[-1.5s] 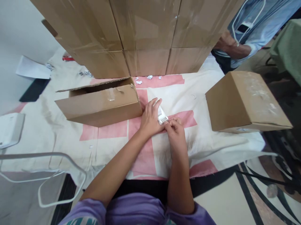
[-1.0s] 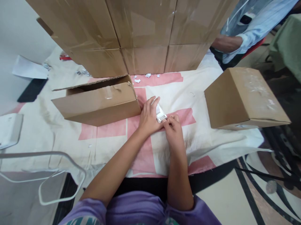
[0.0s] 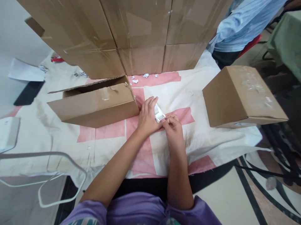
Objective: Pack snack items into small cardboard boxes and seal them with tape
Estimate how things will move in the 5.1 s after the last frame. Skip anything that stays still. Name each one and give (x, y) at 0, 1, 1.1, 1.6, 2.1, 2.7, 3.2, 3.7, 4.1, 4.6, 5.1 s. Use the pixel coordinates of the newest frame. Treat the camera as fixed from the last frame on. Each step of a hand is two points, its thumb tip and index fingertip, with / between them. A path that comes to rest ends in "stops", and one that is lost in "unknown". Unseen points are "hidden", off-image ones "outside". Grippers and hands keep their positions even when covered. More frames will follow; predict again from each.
small cardboard box: (95, 103) (95, 103) (95, 103) (95, 103) (95, 103) (95, 103) (95, 103) (88, 98) (95, 96) (99, 98) (97, 98)
strip of clear tape: hidden hidden hidden hidden (166, 122) (165, 117) (160, 122) (79, 90) (99, 77) (104, 84) (104, 84)
left hand: (165, 117)/(158, 97) (166, 118)/(157, 98) (166, 118)/(157, 98) (165, 117)/(158, 98) (165, 119)/(158, 98) (165, 118)/(164, 111) (155, 122)/(157, 123) (70, 84)/(87, 101) (89, 73)/(94, 85) (107, 92)/(107, 90) (107, 91)/(114, 77)
right hand: (163, 120)/(167, 128) (164, 120)/(165, 127) (164, 119)/(165, 127) (164, 120)/(166, 128) (165, 122)/(169, 129) (166, 118)/(163, 122) (160, 121)/(161, 125) (122, 103)/(115, 71) (120, 98)/(113, 83) (118, 99)/(114, 85) (119, 99)/(115, 86)

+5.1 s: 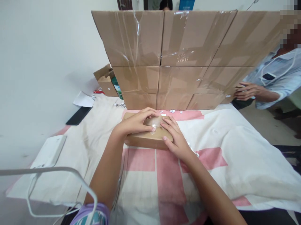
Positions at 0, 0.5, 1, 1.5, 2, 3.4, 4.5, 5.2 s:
small cardboard box: (146, 134) (146, 133) (146, 133) (145, 133) (145, 133) (135, 129) stops
small white sticker label: hidden hidden hidden hidden hidden (188, 130) (184, 135) (183, 136)
left hand: (156, 130)/(160, 118) (157, 127)/(160, 116) (159, 124)/(163, 119) (157, 121)/(164, 118) (155, 119)/(163, 118) (178, 131)/(180, 128) (181, 133)/(184, 134) (182, 134)/(183, 137)
right hand: (162, 137)/(159, 124) (162, 136)/(160, 124) (163, 136)/(160, 125) (163, 136)/(160, 125) (172, 131)/(166, 125) (190, 132)/(190, 127) (187, 137)/(184, 141) (188, 140)/(189, 146)

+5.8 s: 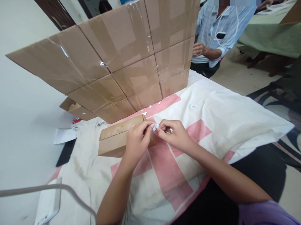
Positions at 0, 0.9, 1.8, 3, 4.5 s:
small white sticker label: (155, 127) (155, 127) (179, 115) (222, 96) (169, 119)
left hand: (152, 126)/(155, 127) (152, 126)/(155, 126) (147, 107)/(145, 106) (162, 105)/(158, 103) (169, 119)/(169, 122)
right hand: (159, 131)/(162, 134) (160, 132)/(163, 135) (181, 119)/(184, 121) (222, 99)/(226, 105) (173, 122)/(172, 125)

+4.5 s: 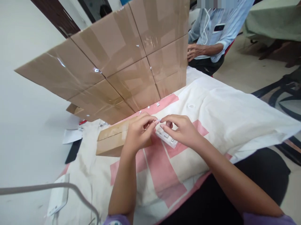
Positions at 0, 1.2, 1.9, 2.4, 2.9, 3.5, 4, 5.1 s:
small cardboard box: (120, 137) (126, 142) (125, 140) stops
small white sticker label: (158, 121) (147, 143) stops
left hand: (158, 122)/(158, 125) (131, 129)/(134, 128) (131, 130)/(133, 129) (124, 128)/(132, 129) stops
right hand: (162, 125)/(162, 128) (148, 143)/(148, 143) (146, 142)/(147, 145) (146, 143)/(147, 145) (144, 143)/(150, 143) (147, 142)/(148, 144) (147, 144)/(145, 146) (151, 141)/(149, 141)

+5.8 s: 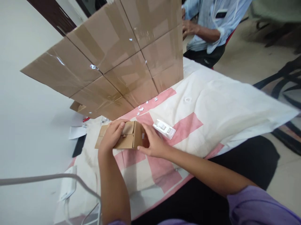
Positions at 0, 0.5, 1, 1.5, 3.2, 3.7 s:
small cardboard box: (125, 136) (118, 136) (217, 44) (206, 75) hidden (209, 72)
small cardboard box: (81, 109) (81, 109) (81, 109) (81, 109) (84, 106) (13, 110)
red snack packet: (86, 119) (86, 119) (86, 119) (86, 119) hidden outside
left hand: (124, 122)/(130, 123) (93, 151)/(98, 146) (139, 133)/(140, 138) (140, 133)/(142, 137) unknown
right hand: (138, 149)/(141, 123) (136, 150)/(145, 116) (211, 78)/(277, 49) (205, 90)/(237, 75) (85, 113)/(88, 110) (38, 129)/(46, 125)

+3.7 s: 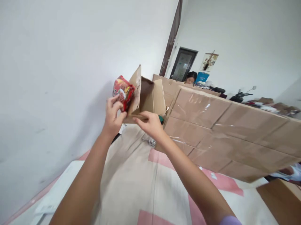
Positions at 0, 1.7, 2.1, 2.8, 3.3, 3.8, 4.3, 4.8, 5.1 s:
small cardboard box: (145, 100) outside outside outside outside outside outside outside outside
red snack packet: (123, 92) hidden outside outside outside hidden hidden hidden hidden
right hand: (133, 121)/(135, 121) outside unknown

